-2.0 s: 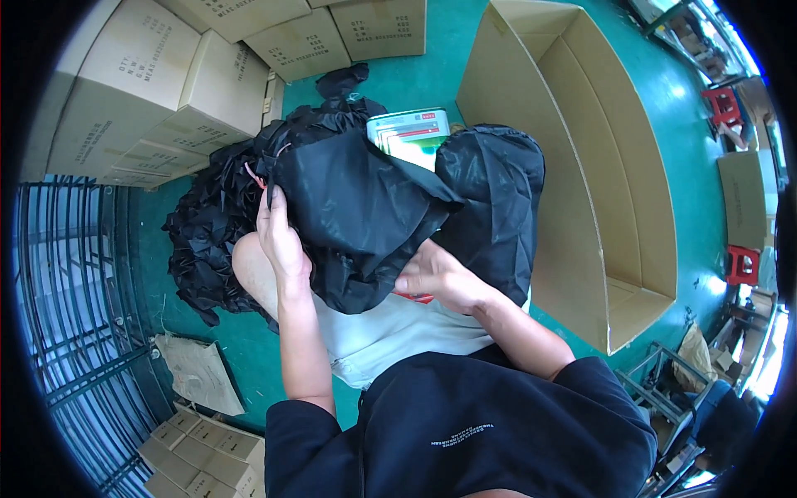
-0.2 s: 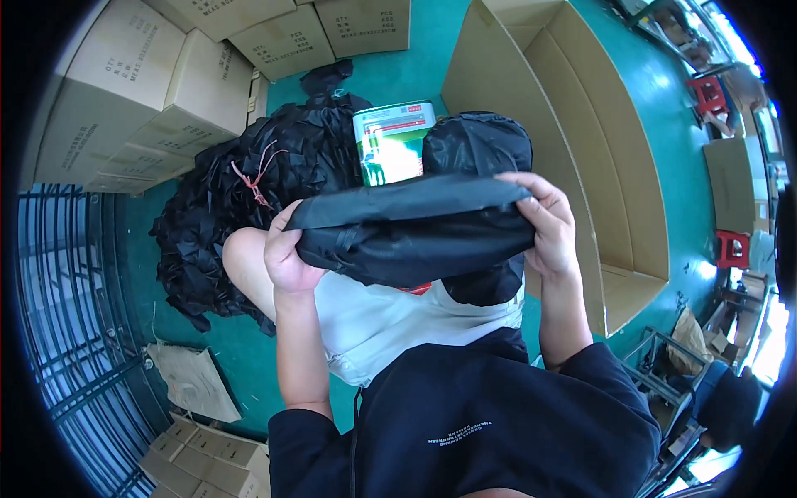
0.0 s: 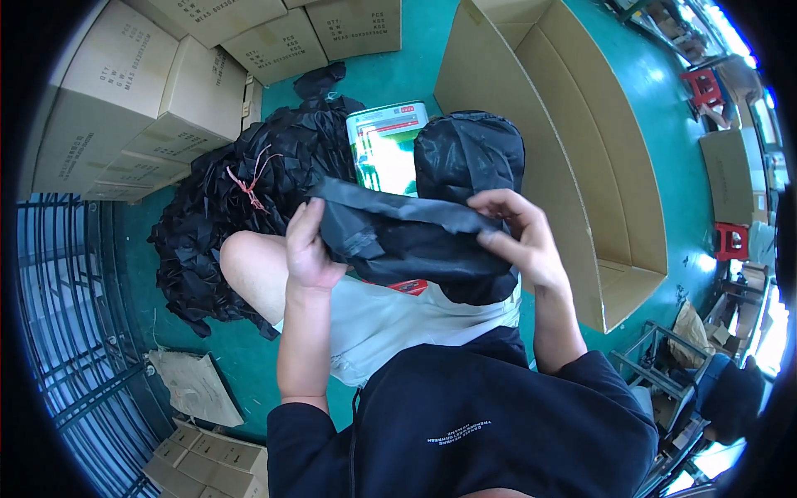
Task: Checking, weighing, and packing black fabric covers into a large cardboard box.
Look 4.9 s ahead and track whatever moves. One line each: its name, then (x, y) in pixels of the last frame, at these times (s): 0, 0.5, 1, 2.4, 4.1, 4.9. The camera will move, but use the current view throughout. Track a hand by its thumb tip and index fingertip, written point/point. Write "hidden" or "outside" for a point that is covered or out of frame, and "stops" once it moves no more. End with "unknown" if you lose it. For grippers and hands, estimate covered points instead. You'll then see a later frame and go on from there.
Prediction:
black fabric cover: (408, 237) (440, 252) (486, 236) (459, 198) (463, 203) (466, 199)
left hand: (305, 202)/(334, 189) (369, 196)/(394, 199) (394, 199)/(404, 221) (402, 159)/(410, 160) (432, 260)/(430, 237) (381, 237)/(375, 235)
right hand: (484, 236)/(478, 202) (470, 232)/(456, 240) (568, 197)/(547, 204) (491, 145)/(483, 138) (469, 219)/(484, 166) (472, 226)/(483, 172)

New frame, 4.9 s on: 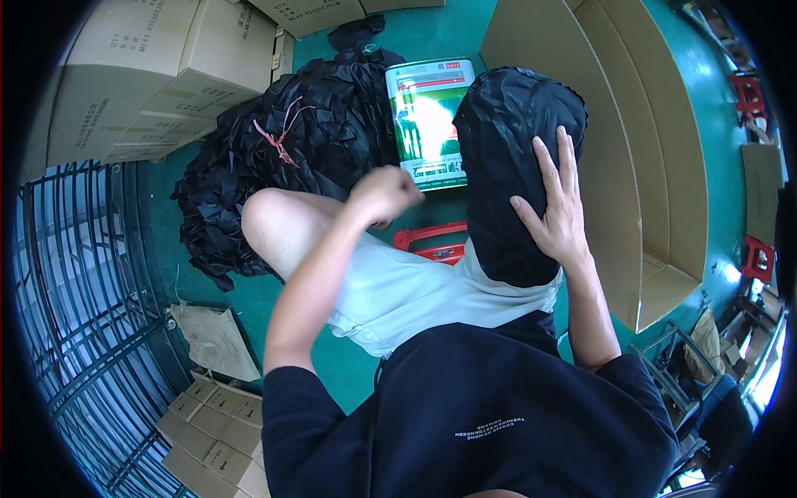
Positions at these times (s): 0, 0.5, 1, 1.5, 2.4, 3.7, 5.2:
black fabric cover: hidden hidden (340, 158) (340, 148) (383, 85) (410, 129) (517, 114)
left hand: (417, 198)/(410, 196) (343, 163)/(338, 154) (333, 163)/(330, 160) (335, 156)/(332, 154) (273, 82)/(290, 84) (404, 139)/(434, 125) (470, 13)/outside
right hand: (519, 199)/(538, 141) (520, 198)/(540, 141) (518, 198)/(538, 141) (513, 199)/(534, 142) (469, 194)/(528, 108) (443, 253)/(436, 221) (591, 139)/(597, 79)

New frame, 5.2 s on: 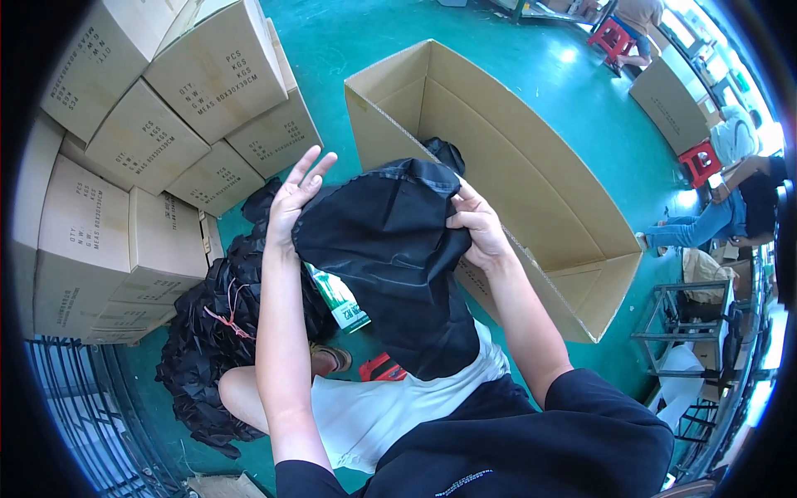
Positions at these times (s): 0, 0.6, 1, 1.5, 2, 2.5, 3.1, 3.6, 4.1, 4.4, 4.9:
black fabric cover: (384, 243) (396, 263) (402, 276) (411, 281) stops
black fabric cover: hidden hidden hidden hidden hidden hidden hidden hidden (275, 259) (246, 204) (387, 298)
left hand: (314, 181)/(319, 151) (308, 234)/(323, 216) (326, 264)/(317, 244) (356, 304)/(338, 285) (393, 329)/(372, 315) (362, 320)/(355, 305) (288, 279)/(279, 270) (277, 257)/(273, 259) (272, 254)/(270, 252) (225, 224)/(217, 217) (440, 375)/(443, 368)
right hand: (450, 228)/(433, 174) (451, 243)/(447, 220) (456, 257)/(458, 243) (467, 284)/(471, 267) (469, 306)/(474, 286) (415, 300)/(421, 245) (423, 317)/(432, 261) unknown

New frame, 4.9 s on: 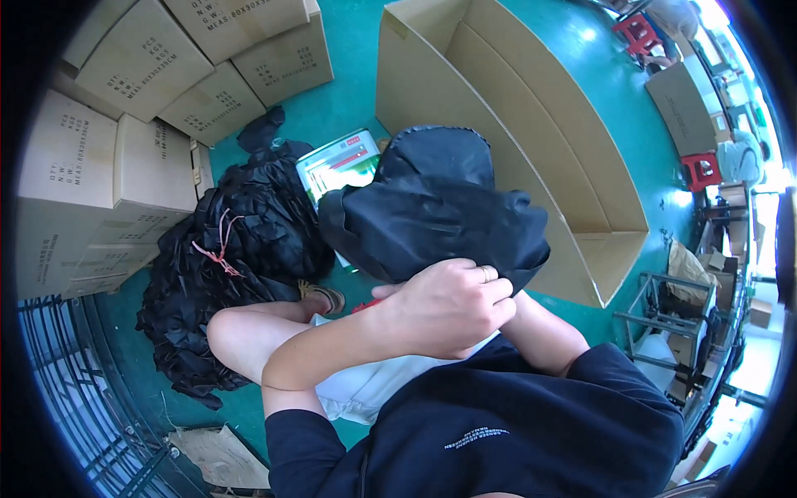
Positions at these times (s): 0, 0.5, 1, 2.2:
black fabric cover: (433, 230) (497, 215) (424, 270) (418, 338)
left hand: (481, 319)/(487, 312) (438, 184)/(405, 139) (390, 267)/(377, 226) (380, 367)/(373, 334)
right hand: (498, 254)/(459, 210) (518, 202)/(491, 164) (480, 260)/(450, 228) (489, 294)/(416, 297)

